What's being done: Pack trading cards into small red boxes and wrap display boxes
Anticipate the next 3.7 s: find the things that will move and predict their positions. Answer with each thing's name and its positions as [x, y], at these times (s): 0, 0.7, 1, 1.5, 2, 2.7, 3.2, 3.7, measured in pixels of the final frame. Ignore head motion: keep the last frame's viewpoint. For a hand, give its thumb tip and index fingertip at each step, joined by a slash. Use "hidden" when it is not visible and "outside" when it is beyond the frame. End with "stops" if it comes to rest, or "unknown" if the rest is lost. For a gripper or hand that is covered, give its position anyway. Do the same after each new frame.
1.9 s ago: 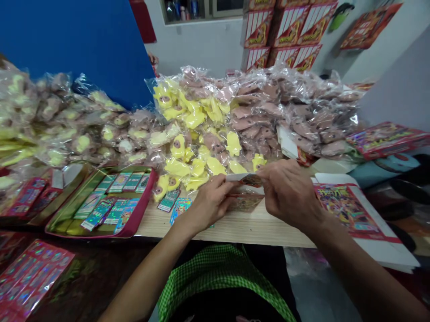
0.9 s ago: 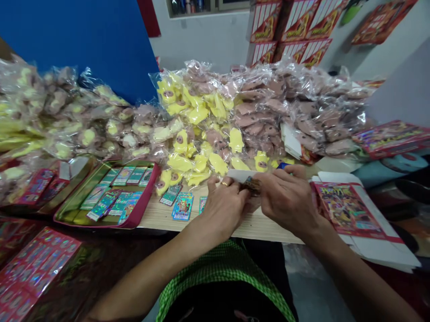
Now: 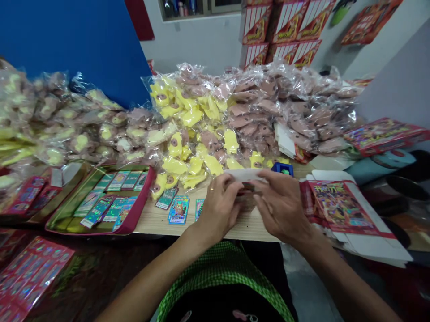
small red printed box: [247, 188] [245, 196] [245, 197] [246, 202] [244, 202] [259, 190] stops
left hand: [238, 199]/[240, 189] [231, 194]/[225, 182] [233, 195]/[236, 191] [236, 199]/[236, 191] [239, 213]/[245, 202] [252, 197]/[257, 192] [253, 198]/[259, 192] [256, 197]/[258, 196]
right hand: [260, 195]/[253, 191] [265, 194]/[263, 184] [265, 196]/[258, 193] [266, 208]/[261, 204] [267, 212]/[258, 208] [293, 196]/[292, 197] [289, 189]/[295, 194] [291, 205]/[298, 216]

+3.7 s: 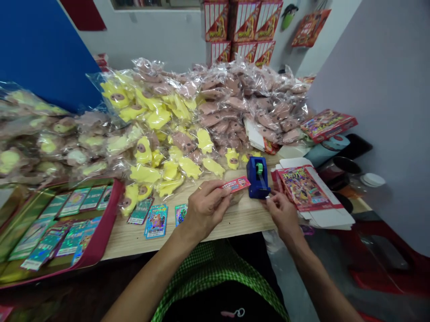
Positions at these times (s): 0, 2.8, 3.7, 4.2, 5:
small red printed box: hidden hidden [223, 210] [225, 247] [222, 254]
left hand: [231, 195]/[233, 193] [195, 239]/[188, 194] [218, 207]/[211, 192] [206, 215]/[210, 218] [213, 223]/[212, 213]
right hand: [265, 195]/[272, 204] [185, 258]/[172, 227] [234, 187]/[234, 180] [235, 214]/[233, 221] [229, 219]/[232, 225]

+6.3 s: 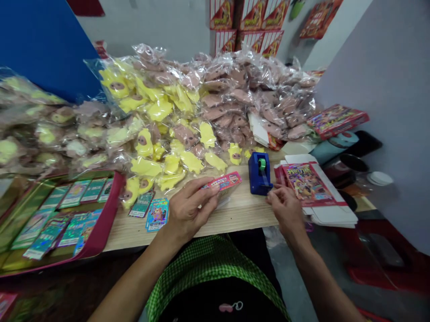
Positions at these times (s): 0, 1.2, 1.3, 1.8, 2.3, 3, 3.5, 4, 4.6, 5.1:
small red printed box: [224, 183] [226, 193] [225, 199] [225, 201] [225, 201] [233, 201] [216, 192] [212, 196] [210, 197] [213, 189]
green-bordered trading card: [182, 210] [182, 210] [182, 210] [185, 222] [213, 207] [265, 178] hidden hidden hidden hidden
pink-brown toy in clear bag: hidden hidden hidden hidden hidden hidden hidden [299, 128] [231, 173] hidden
left hand: [215, 195]/[220, 190] [210, 179]/[212, 175] [212, 183]/[208, 175] [149, 248]/[162, 232] [152, 229]/[157, 225] [228, 218]/[247, 191] [222, 213]/[209, 175] [213, 209]/[205, 189] [215, 213]/[201, 177] [226, 207]/[198, 169]
right hand: [269, 191]/[272, 199] [225, 190]/[236, 167] [227, 191]/[228, 177] [193, 237]/[183, 229] [193, 212]/[184, 209] [283, 172]/[279, 162] [243, 176]/[236, 169] [284, 136]/[285, 131] [248, 149]/[238, 152] [235, 167]/[228, 149]

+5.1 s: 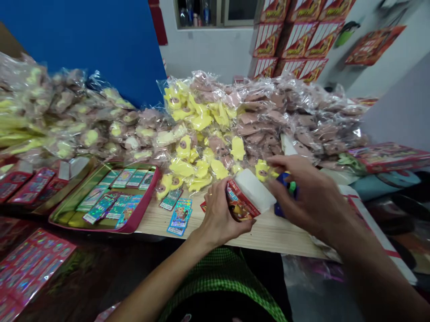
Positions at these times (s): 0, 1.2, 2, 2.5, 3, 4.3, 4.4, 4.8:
small red printed box: [242, 199] [240, 208] [241, 208] [260, 200] [265, 199] [263, 203] [262, 202] [267, 199]
left hand: [251, 220]/[232, 177] [225, 200]/[229, 193] [236, 220]/[241, 208] [251, 208]/[257, 205] [257, 209]/[262, 205] stops
right hand: [273, 182]/[267, 165] [260, 205]/[256, 196] [265, 218]/[251, 216] [298, 204]/[297, 205] [290, 206]/[294, 213] [264, 207]/[272, 225] [264, 208]/[271, 225] [267, 216]/[264, 221]

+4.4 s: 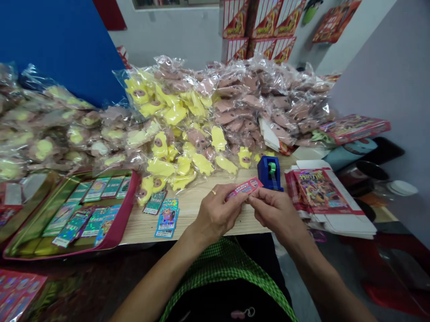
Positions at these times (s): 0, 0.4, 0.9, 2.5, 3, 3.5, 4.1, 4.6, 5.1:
small red printed box: [244, 191] [248, 187] [249, 190] outside hidden hidden hidden hidden hidden
small red printed box: hidden hidden hidden hidden hidden [222, 199] [226, 207] [227, 229] [227, 250]
left hand: [240, 201]/[248, 196] [241, 199]/[245, 195] [241, 201]/[246, 196] outside unknown
right hand: [245, 196]/[254, 211] [248, 204]/[247, 208] [245, 196]/[253, 206] unknown

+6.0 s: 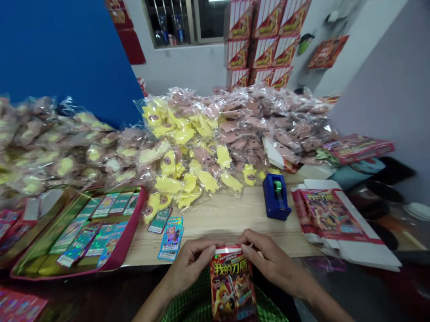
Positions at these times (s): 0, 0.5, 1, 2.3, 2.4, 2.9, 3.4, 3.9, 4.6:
small red printed box: [232, 282] [235, 280] [229, 286] [239, 223] [239, 223] [238, 222] [238, 218] [241, 222] [240, 217]
left hand: [218, 249]/[227, 250] [226, 245]/[234, 245] [222, 270]/[234, 256] [232, 234]/[238, 228] [234, 234]/[238, 229] [231, 232]/[232, 226] [230, 229]/[234, 219] [232, 234]/[231, 236] [246, 221]/[242, 224]
right hand: [239, 246]/[241, 257] [246, 245]/[249, 255] [244, 262]/[242, 269] [279, 217]/[287, 229] unknown

